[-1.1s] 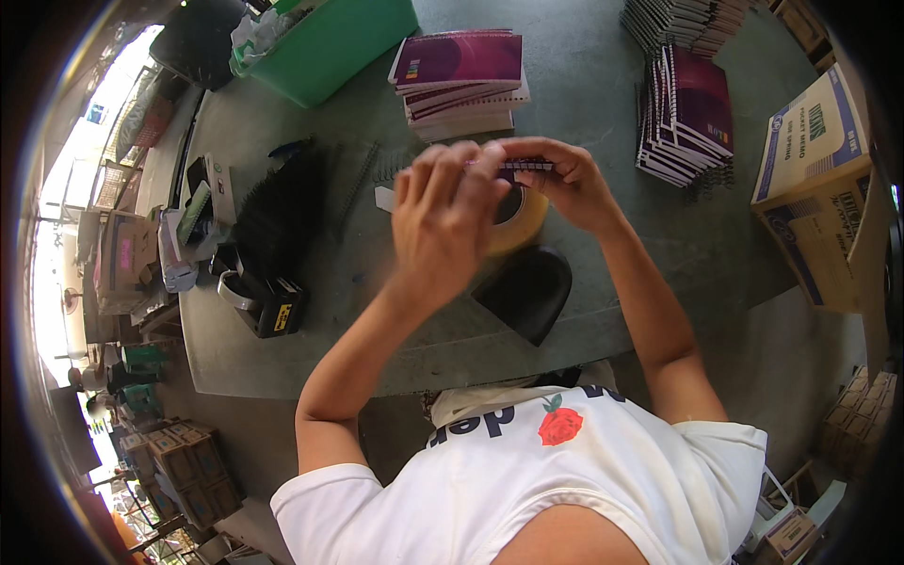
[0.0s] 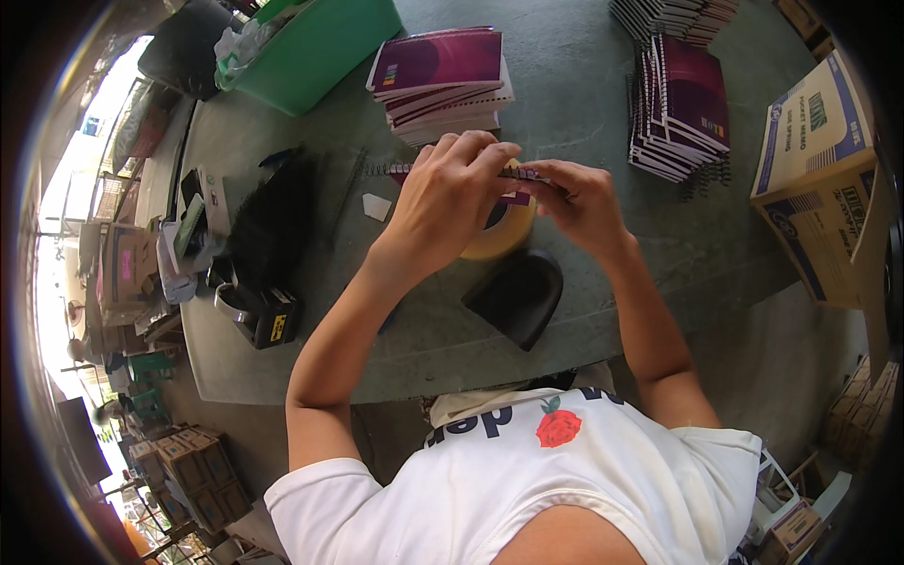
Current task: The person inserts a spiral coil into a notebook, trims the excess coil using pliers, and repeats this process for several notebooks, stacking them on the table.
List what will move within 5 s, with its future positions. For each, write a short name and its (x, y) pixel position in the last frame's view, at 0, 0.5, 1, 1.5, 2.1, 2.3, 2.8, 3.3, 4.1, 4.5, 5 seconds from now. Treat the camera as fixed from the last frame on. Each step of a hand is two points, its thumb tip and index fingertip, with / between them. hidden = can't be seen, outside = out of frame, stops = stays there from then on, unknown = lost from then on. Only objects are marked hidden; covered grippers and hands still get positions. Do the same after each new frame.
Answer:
purple spiral notebook: (477, 178) (479, 180) (471, 186) (466, 185) (464, 188) (463, 194) (577, 83) (697, 89) stops
purple notebook: (439, 61) (439, 61) (439, 61) (439, 61) (439, 61) (439, 61) (439, 61) (439, 61) (435, 109) (480, 160) (470, 163)
left hand: (503, 183)/(511, 156) (499, 182)/(512, 151) (517, 182)/(527, 161) (522, 182)/(528, 167) (507, 189)/(513, 170) (502, 185)/(506, 173) (556, 210)/(556, 169) (471, 223)/(471, 199) (413, 162)/(413, 135) (445, 189)/(448, 166) (378, 177)/(373, 165)
right hand: (522, 187)/(515, 168) (519, 185)/(511, 169) (529, 178)/(515, 166) (534, 182)/(517, 164) (522, 181)/(509, 165) (517, 187)/(504, 172) (579, 78)/(591, 45) (716, 86)/(727, 73) (446, 130)/(444, 99) (446, 170)/(442, 155) (424, 163)/(418, 152)

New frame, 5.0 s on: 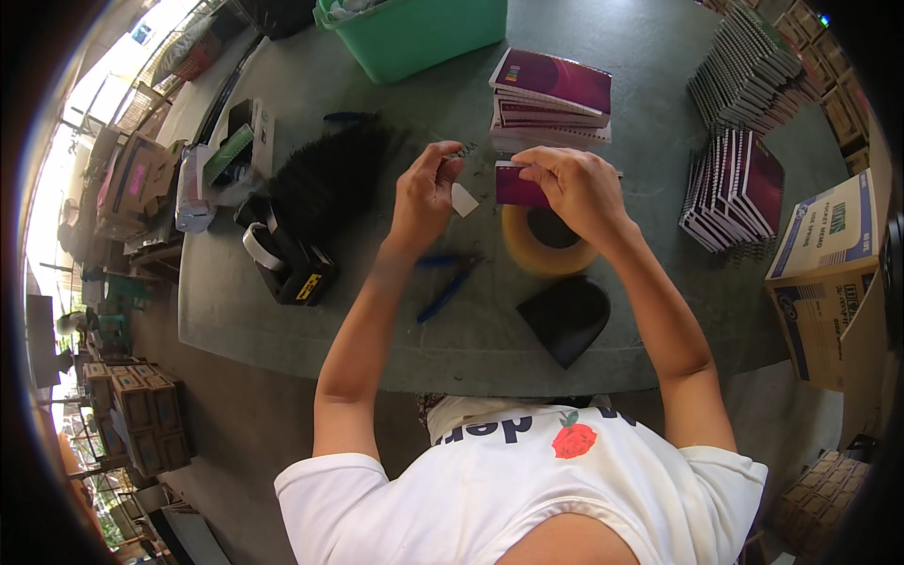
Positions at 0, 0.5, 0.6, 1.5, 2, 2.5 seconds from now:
purple notebook: (554, 184) (555, 186) (553, 186) (555, 186) (533, 174) (525, 189)
black spiral coil: (441, 164) (464, 179) (461, 180) (463, 169) (448, 142) (421, 191)
black rounded pad: (566, 318) (566, 318) (566, 318) (589, 326) (554, 358) (494, 272)
roll of yellowish packing tape: (549, 233) (549, 233) (549, 233) (549, 233) (549, 233) (539, 192)
left hand: (466, 168)/(463, 155) (486, 185)/(477, 177) (485, 180)/(475, 172) (583, 321)/(589, 288) (557, 309)/(576, 291) (476, 203)/(475, 175)
right hand: (524, 170)/(520, 158) (532, 176)/(514, 164) (530, 178)/(512, 167) (508, 175)/(506, 154) (561, 178)/(556, 166) (560, 179)/(550, 162)

